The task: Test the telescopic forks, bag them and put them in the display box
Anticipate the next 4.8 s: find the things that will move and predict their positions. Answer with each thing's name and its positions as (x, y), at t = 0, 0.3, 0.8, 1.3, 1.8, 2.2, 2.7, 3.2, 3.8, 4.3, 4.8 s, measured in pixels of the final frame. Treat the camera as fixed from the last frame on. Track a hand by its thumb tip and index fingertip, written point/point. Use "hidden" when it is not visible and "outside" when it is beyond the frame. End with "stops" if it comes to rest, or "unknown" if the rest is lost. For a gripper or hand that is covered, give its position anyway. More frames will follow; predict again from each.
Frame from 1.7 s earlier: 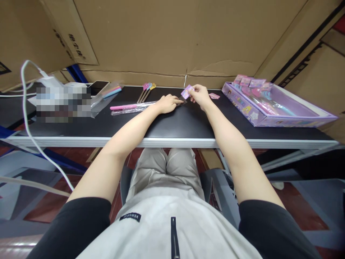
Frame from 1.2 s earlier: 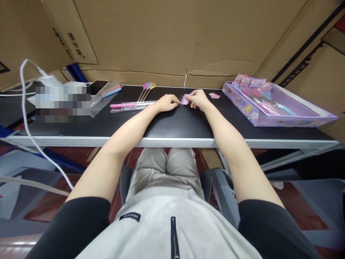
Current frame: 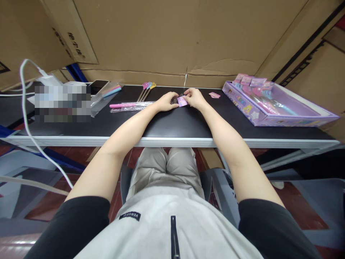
left hand: (176, 107)/(178, 97) (177, 107)/(179, 97) (179, 107)/(179, 96) (175, 102)/(177, 94) (174, 99)/(176, 98) (176, 100)/(174, 100) (175, 97)/(175, 98) (177, 97)/(176, 97) (177, 98)/(177, 98) (178, 97)/(177, 97) (175, 95)/(174, 99)
right hand: (184, 98)/(182, 95) (185, 98)/(184, 94) (183, 101)/(183, 94) (183, 102)/(183, 94) (182, 103)/(183, 96) (181, 101)/(183, 96) (178, 100)/(181, 98) (178, 101)/(183, 98) (178, 103)/(182, 100) (178, 101)/(184, 99) (181, 101)/(187, 97)

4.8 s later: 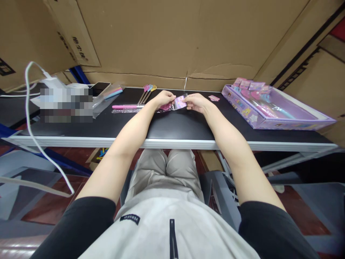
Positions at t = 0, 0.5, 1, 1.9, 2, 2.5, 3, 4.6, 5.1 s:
pink-purple label card: (180, 102) (179, 101) (179, 101) (176, 101) (177, 101) (193, 99) (191, 97) (175, 90) (175, 89)
pink telescopic fork in clear bag: (140, 108) (140, 108) (141, 108) (142, 109) (142, 108) (173, 104) (174, 103) (168, 99) (170, 101)
left hand: (175, 98)/(174, 102) (175, 97)/(173, 100) (174, 95)/(174, 99) (175, 95)/(176, 98) (175, 96)/(175, 98) (172, 103)/(172, 101) (170, 105)/(170, 104) (171, 95)/(171, 94) (171, 98)/(173, 95)
right hand: (181, 103)/(187, 100) (178, 99)/(185, 99) (181, 99)/(185, 97) (180, 96)/(179, 98) (182, 95)/(181, 97) (199, 93)/(197, 93) (194, 97)/(192, 97) (171, 96)/(175, 100) (163, 106)/(170, 102)

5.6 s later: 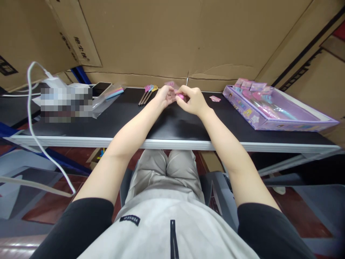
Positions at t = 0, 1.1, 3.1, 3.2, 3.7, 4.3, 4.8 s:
pink-purple label card: (171, 85) (143, 76) hidden (258, 83) stops
pink telescopic fork in clear bag: (178, 94) (165, 87) hidden (266, 101) (265, 100) (266, 102) (267, 104)
left hand: (174, 84)/(173, 83) (173, 85)/(173, 85) (178, 99)/(178, 99) (178, 99)/(178, 100) (179, 100)/(179, 100) (178, 102)/(180, 104) (171, 98)/(173, 98)
right hand: (174, 97)/(173, 96) (172, 93)/(178, 89) unknown

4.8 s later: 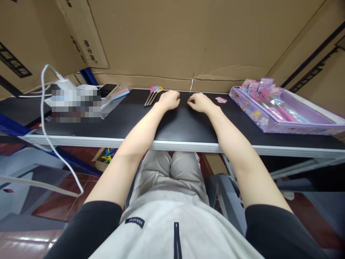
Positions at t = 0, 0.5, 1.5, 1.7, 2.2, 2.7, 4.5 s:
metal telescopic fork with blue claw: (153, 96) (153, 96) (155, 94) (156, 94) (171, 94) (185, 102) (185, 104)
left hand: (176, 100)/(178, 100) (153, 99)/(149, 95) (156, 96)/(149, 95) (154, 97)/(149, 96) (165, 97)/(165, 96) (181, 104)/(180, 103) unknown
right hand: (188, 101)/(186, 102) (188, 105)/(184, 105) (187, 105)/(184, 106) (186, 105)/(183, 106) (185, 104)/(182, 102) (184, 105)/(180, 101) (182, 106)/(182, 105)

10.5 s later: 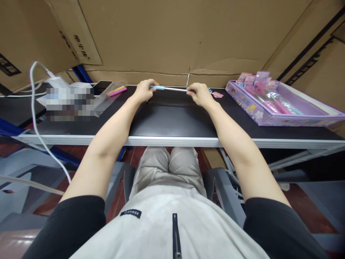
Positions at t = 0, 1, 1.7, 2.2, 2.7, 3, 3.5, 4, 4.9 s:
light blue handle grip: (154, 88) (157, 90) (161, 91) (163, 92) (163, 91) (162, 90) (162, 89) (162, 89) (153, 89)
left hand: (155, 91)/(158, 87) (157, 93)/(160, 91) (161, 94)/(165, 92) (162, 96)/(167, 93) (163, 94)/(167, 92) (161, 92)/(164, 91) (161, 92)/(164, 90) (162, 93)/(166, 91) (163, 93)/(167, 92)
right hand: (184, 92)/(182, 92) (181, 94)/(181, 95) (180, 94)/(179, 95) (180, 96)/(178, 97) (177, 93)/(177, 95) (177, 94)/(177, 93) (183, 93)/(183, 99) (184, 92)/(183, 98) (178, 94)/(177, 92)

